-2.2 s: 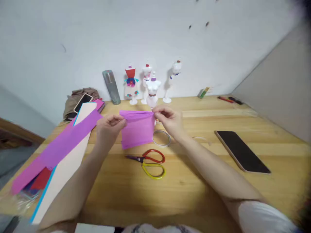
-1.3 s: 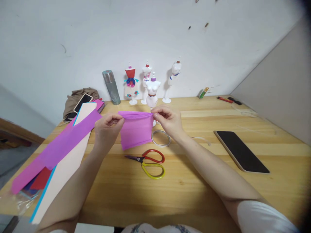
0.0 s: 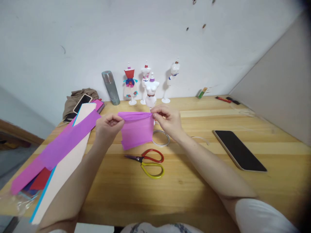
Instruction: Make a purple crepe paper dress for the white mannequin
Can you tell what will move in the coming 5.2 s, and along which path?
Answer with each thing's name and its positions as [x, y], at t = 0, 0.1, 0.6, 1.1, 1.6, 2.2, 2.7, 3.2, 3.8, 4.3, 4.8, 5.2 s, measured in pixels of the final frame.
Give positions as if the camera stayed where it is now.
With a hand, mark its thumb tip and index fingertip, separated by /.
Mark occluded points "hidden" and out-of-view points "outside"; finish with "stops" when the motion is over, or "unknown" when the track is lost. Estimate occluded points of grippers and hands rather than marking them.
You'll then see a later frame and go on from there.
left hand: [124, 121]/[122, 123] [124, 121]/[121, 123] [124, 122]/[121, 123] [122, 119]/[121, 120] [122, 118]/[125, 116] [123, 119]/[128, 119] [124, 120]/[125, 121] [123, 119]/[123, 120] [124, 122]/[124, 128] [122, 121]/[127, 124] [120, 121]/[126, 121] [125, 120]/[127, 121]

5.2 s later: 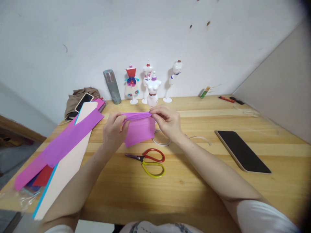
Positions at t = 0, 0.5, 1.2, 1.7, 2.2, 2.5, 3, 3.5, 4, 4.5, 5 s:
left hand: [126, 119]/[128, 120] [126, 119]/[127, 122] [126, 118]/[125, 122] [124, 119]/[124, 122] [122, 117]/[122, 121] [120, 117]/[119, 119] [122, 117]/[119, 119] [124, 117]/[119, 119] [122, 116]/[118, 118] [122, 116]/[124, 114] [121, 115]/[123, 117]

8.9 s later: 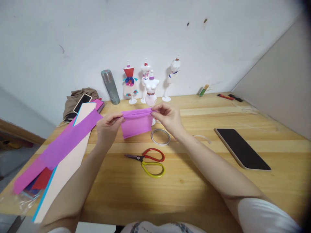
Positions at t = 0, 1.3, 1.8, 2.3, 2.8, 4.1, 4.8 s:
small purple crepe paper sheet: [137, 122] [137, 123] [136, 124] [136, 124] [135, 123] [139, 130] [139, 129]
left hand: [123, 118]/[123, 115] [120, 116]/[125, 116] [120, 116]/[124, 117] [120, 116]/[124, 117] [117, 114]/[121, 117] [122, 125]/[126, 127] [131, 124]/[131, 124]
right hand: [151, 113]/[152, 111] [152, 112]/[149, 113] [152, 113]/[150, 115] [151, 113]/[150, 116] [151, 114]/[150, 117] [151, 118]/[147, 119] [147, 121]/[143, 117]

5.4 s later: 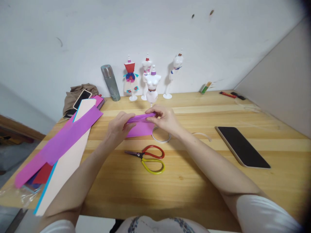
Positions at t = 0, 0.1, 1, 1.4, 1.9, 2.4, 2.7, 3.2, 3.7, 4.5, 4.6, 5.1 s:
small purple crepe paper sheet: [140, 126] [140, 126] [138, 126] [137, 132] [137, 132] [138, 132] [137, 127] [138, 120] [138, 122] [136, 125] stops
left hand: [134, 122]/[135, 117] [134, 121]/[135, 118] [125, 116]/[126, 114] [135, 127]/[135, 131] [135, 129]/[135, 133] [137, 130]/[134, 134] [127, 117]/[129, 114] [135, 123]/[134, 120] [131, 118]/[129, 115] [127, 115]/[126, 118] [127, 116]/[126, 120] [126, 115]/[128, 117]
right hand: [146, 118]/[144, 115] [146, 118]/[145, 115] [147, 119]/[147, 119] [144, 125]/[143, 129] [145, 127]/[142, 130] [145, 126]/[142, 130] [145, 121]/[145, 122] [145, 117]/[145, 114] [145, 118]/[144, 116] [144, 121]/[142, 120] stops

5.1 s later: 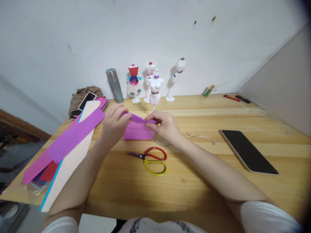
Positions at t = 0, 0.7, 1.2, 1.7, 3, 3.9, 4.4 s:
left hand: [129, 117]/[131, 119] [129, 117]/[130, 120] [125, 116]/[119, 107] [129, 117]/[120, 108] [129, 120]/[124, 115] [128, 119]/[127, 119] [130, 119]/[127, 119]
right hand: [146, 124]/[145, 123] [145, 125]/[145, 125] [148, 118]/[149, 116] [148, 119]/[150, 116] [146, 121]/[149, 118] [148, 119]/[150, 116] [148, 118]/[151, 116]

